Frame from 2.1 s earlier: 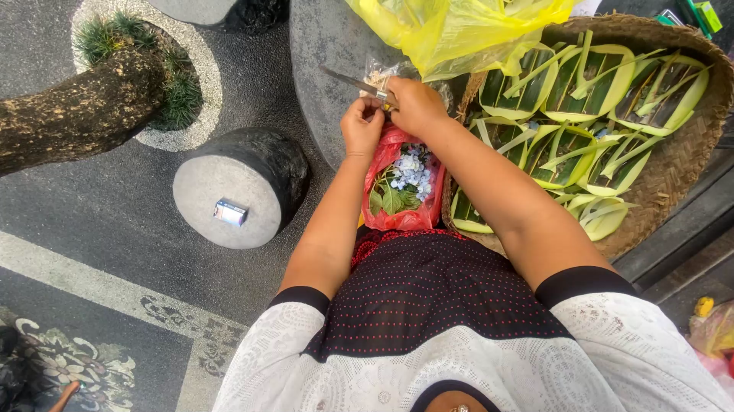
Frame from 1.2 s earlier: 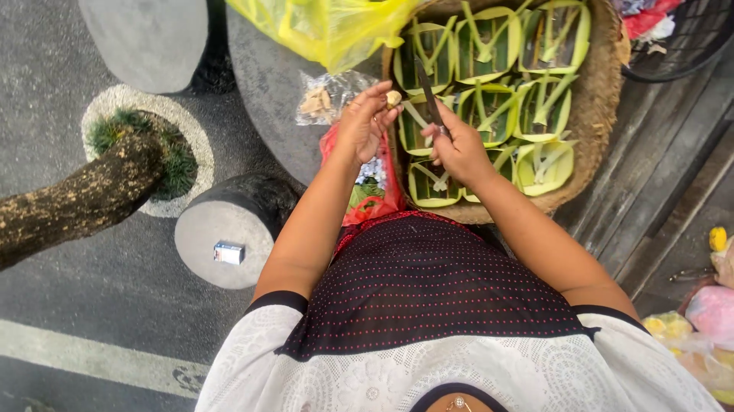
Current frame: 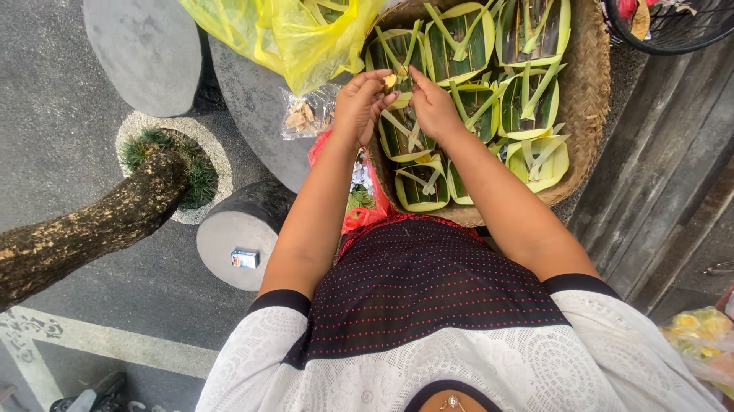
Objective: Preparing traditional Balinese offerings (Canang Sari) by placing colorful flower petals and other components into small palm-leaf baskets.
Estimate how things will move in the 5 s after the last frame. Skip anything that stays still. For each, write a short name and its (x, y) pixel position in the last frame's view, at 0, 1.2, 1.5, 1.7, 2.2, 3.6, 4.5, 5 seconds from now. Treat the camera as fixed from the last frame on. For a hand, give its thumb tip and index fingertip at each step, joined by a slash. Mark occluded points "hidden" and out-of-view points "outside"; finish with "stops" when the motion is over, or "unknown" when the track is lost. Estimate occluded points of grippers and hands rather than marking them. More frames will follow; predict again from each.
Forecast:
knife with wooden handle: (411, 78) (527, 67) (543, 60) (486, 104) (422, 122) (489, 140) (459, 152) (438, 162)
small yellow banana piece: (390, 81) (508, 67) (494, 63) (459, 82) (410, 124) (473, 123) (445, 130) (432, 155)
left hand: (380, 80)/(388, 72) (505, 57)/(503, 55) (490, 67)/(494, 56) (453, 80)/(454, 77) (403, 126)/(407, 121) (468, 124)/(474, 121) (436, 135)/(442, 126) (425, 159)/(431, 153)
right hand: (414, 89)/(412, 62) (524, 77)/(531, 39) (534, 80)/(555, 40) (487, 124)/(492, 81) (425, 131)/(419, 105) (492, 158)/(497, 123) (468, 171)/(464, 136) (447, 176)/(438, 150)

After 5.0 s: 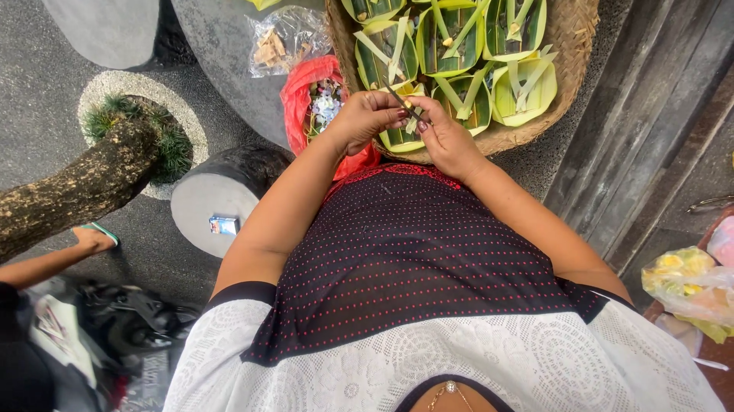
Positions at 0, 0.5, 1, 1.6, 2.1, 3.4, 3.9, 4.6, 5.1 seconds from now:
knife with wooden handle: (412, 111) (415, 117) (414, 123) (409, 127) (427, 130) (521, 72) (459, 102) (412, 122) (277, 100)
small yellow banana piece: (406, 106) (396, 120) (409, 124) (403, 128) hidden hidden hidden hidden hidden
left hand: (399, 110)/(406, 104) (395, 122)/(398, 119) (403, 121)/(403, 119) (403, 129)/(400, 131) (398, 136)/(400, 135) (259, 76)/(258, 75) (274, 74)/(271, 74) (273, 92)/(269, 83) (292, 93)/(285, 91)
right hand: (422, 126)/(410, 97) (427, 125)/(415, 105) (427, 134)/(413, 112) (422, 137)/(410, 121) (429, 129)/(428, 140) (508, 98)/(505, 86) (446, 111)/(447, 89) (403, 137)/(398, 115) (283, 105)/(267, 93)

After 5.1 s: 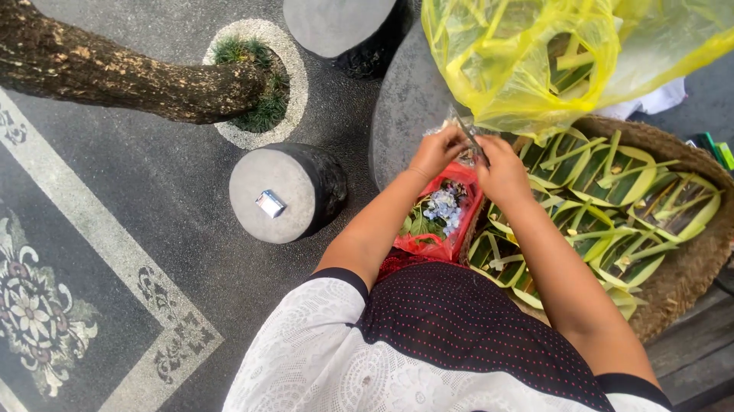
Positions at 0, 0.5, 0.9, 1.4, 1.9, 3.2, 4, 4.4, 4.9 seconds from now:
knife with wooden handle: (477, 149) (517, 154) (549, 192) (572, 182) (604, 166) (673, 223) (666, 226) (624, 217) (569, 207)
beige cracker piece: hidden (460, 134) (525, 191) (563, 177) (561, 162) hidden hidden hidden hidden
beige cracker piece: hidden hidden hidden hidden hidden hidden hidden (477, 110) (551, 177)
left hand: (465, 144)/(461, 138) (464, 152)/(458, 150) (517, 195)/(519, 191) (562, 180)/(558, 187) (555, 171)/(558, 171) (630, 177)/(632, 173) (458, 110)/(457, 109) (476, 113)/(479, 108) (549, 169)/(551, 167)
right hand: (478, 156)/(475, 139) (510, 157)/(513, 151) (533, 198)/(536, 193) (577, 199)/(569, 178) (602, 173)/(595, 156) (682, 216)/(701, 198) (669, 227)/(677, 210) (630, 219)/(634, 197) (580, 202)/(576, 177)

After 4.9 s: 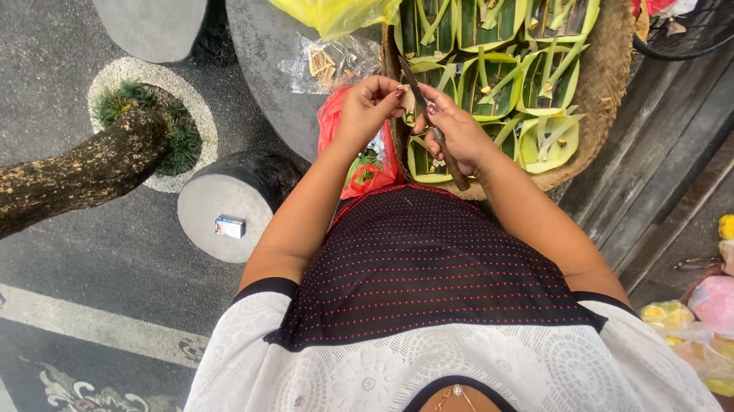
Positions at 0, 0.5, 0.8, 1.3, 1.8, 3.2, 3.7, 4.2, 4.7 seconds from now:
knife with wooden handle: (429, 119) (438, 114) (464, 123) (463, 133) (461, 110) (522, 116) (538, 94) (571, 76) (511, 122)
beige cracker piece: (406, 98) (427, 100) (427, 117) (440, 110) (425, 125) (450, 136) (503, 99) (484, 83) (489, 99)
left hand: (398, 93)/(400, 89) (421, 105)/(421, 97) (426, 111)/(427, 103) (437, 116)/(441, 116) (427, 130)/(430, 135) (450, 133)/(453, 136) (505, 108)/(495, 112) (488, 92)/(493, 79) (486, 102)/(484, 110)
right hand: (430, 110)/(420, 86) (438, 120)/(431, 99) (467, 105)/(459, 87) (465, 122)/(450, 104) (467, 125)/(452, 97) (524, 126)/(519, 97) (519, 101)/(518, 100) (577, 70)/(562, 53) (515, 119)/(503, 98)

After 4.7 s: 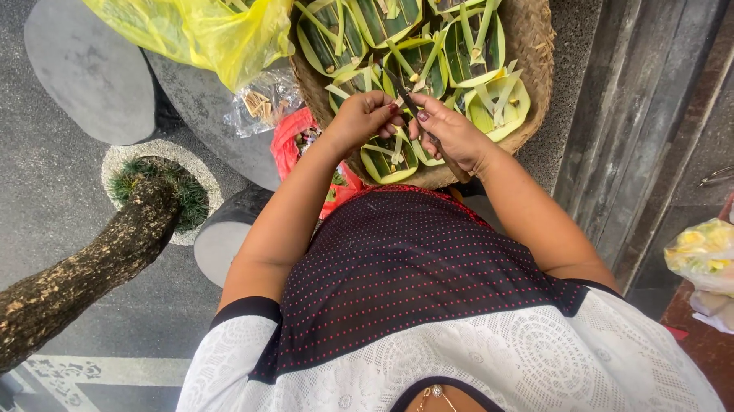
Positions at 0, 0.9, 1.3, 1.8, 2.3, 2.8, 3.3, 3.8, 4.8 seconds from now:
knife with wooden handle: (422, 119) (564, 77) (525, 135) (529, 137) (477, 129) (387, 142) (457, 134) (480, 111) (234, 109)
large woven tray of palm-leaf baskets: (422, 69) (415, 67) (406, 65) (408, 63) (385, 72) (385, 72) (385, 72) (386, 70) (311, 77)
beige cracker piece: hidden hidden hidden hidden (255, 95) (372, 129) (401, 144) hidden hidden
left hand: (395, 106)/(397, 113) (350, 158)/(336, 147) (296, 132)/(290, 123) (263, 104)/(254, 104) (263, 95)/(266, 92) (371, 130)/(376, 131) (398, 147)/(400, 149) (394, 124)/(395, 123) (242, 129)/(230, 118)
right hand: (422, 117)/(409, 97) (539, 78)/(560, 58) (511, 118)/(519, 120) (519, 126)/(524, 126) (476, 126)/(470, 101) (392, 145)/(378, 125) (453, 142)/(433, 114) (464, 107)/(468, 99) (297, 151)/(282, 151)

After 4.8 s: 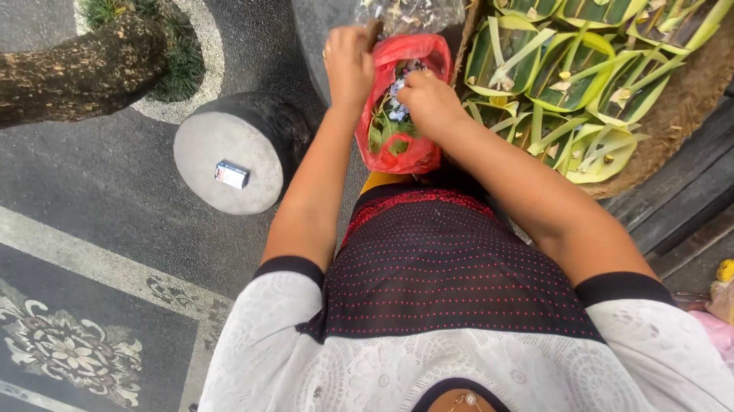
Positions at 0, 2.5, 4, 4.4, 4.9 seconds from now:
knife with wooden handle: (374, 25) (356, 28) stops
blue hydrangea sprig: (395, 112) (395, 112) (381, 114) (381, 124) (384, 120)
left hand: (362, 51)/(362, 33) (383, 63)/(373, 61) (353, 104)/(348, 97) (358, 109)/(355, 98) (358, 115)/(356, 102)

